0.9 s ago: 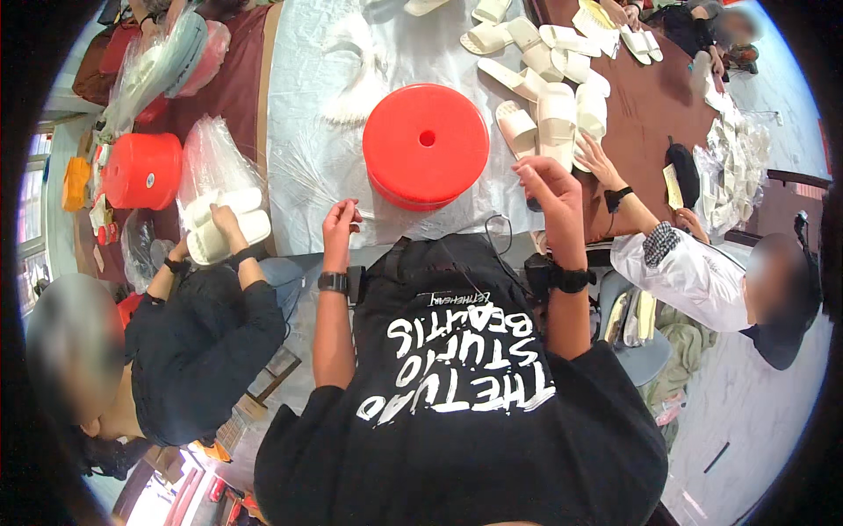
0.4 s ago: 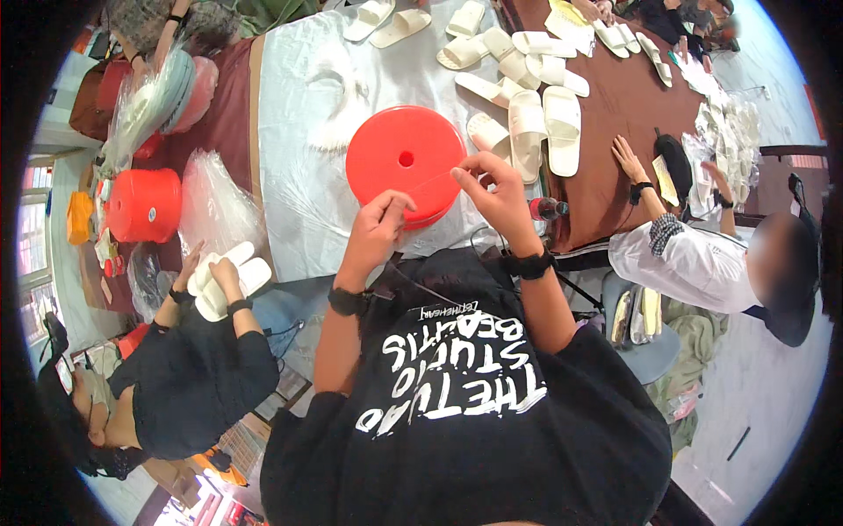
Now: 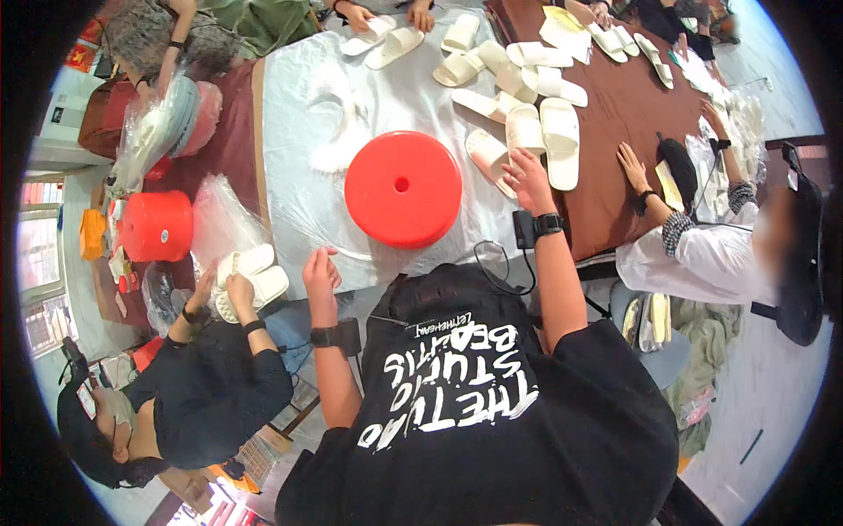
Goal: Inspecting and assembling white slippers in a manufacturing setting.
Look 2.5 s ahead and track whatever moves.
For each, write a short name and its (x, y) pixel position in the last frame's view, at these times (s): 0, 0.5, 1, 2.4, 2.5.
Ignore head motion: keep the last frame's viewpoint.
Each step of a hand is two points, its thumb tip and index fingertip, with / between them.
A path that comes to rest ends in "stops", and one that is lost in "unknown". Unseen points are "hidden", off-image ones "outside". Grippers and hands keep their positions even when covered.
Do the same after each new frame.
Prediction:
white slide slipper: (524, 138) (523, 134) (513, 128) (365, 231) (362, 234)
white slide slipper: (560, 142) (560, 142) (524, 117) (402, 150) (402, 150)
left hand: (323, 249)/(335, 253) (365, 314)/(366, 314) (360, 277)/(364, 276) (320, 271)/(332, 267) (313, 268)/(325, 264)
right hand: (516, 153)/(516, 150) (529, 138)/(520, 142) (533, 124)/(533, 119) (428, 219)/(421, 210) (427, 221)/(419, 213)

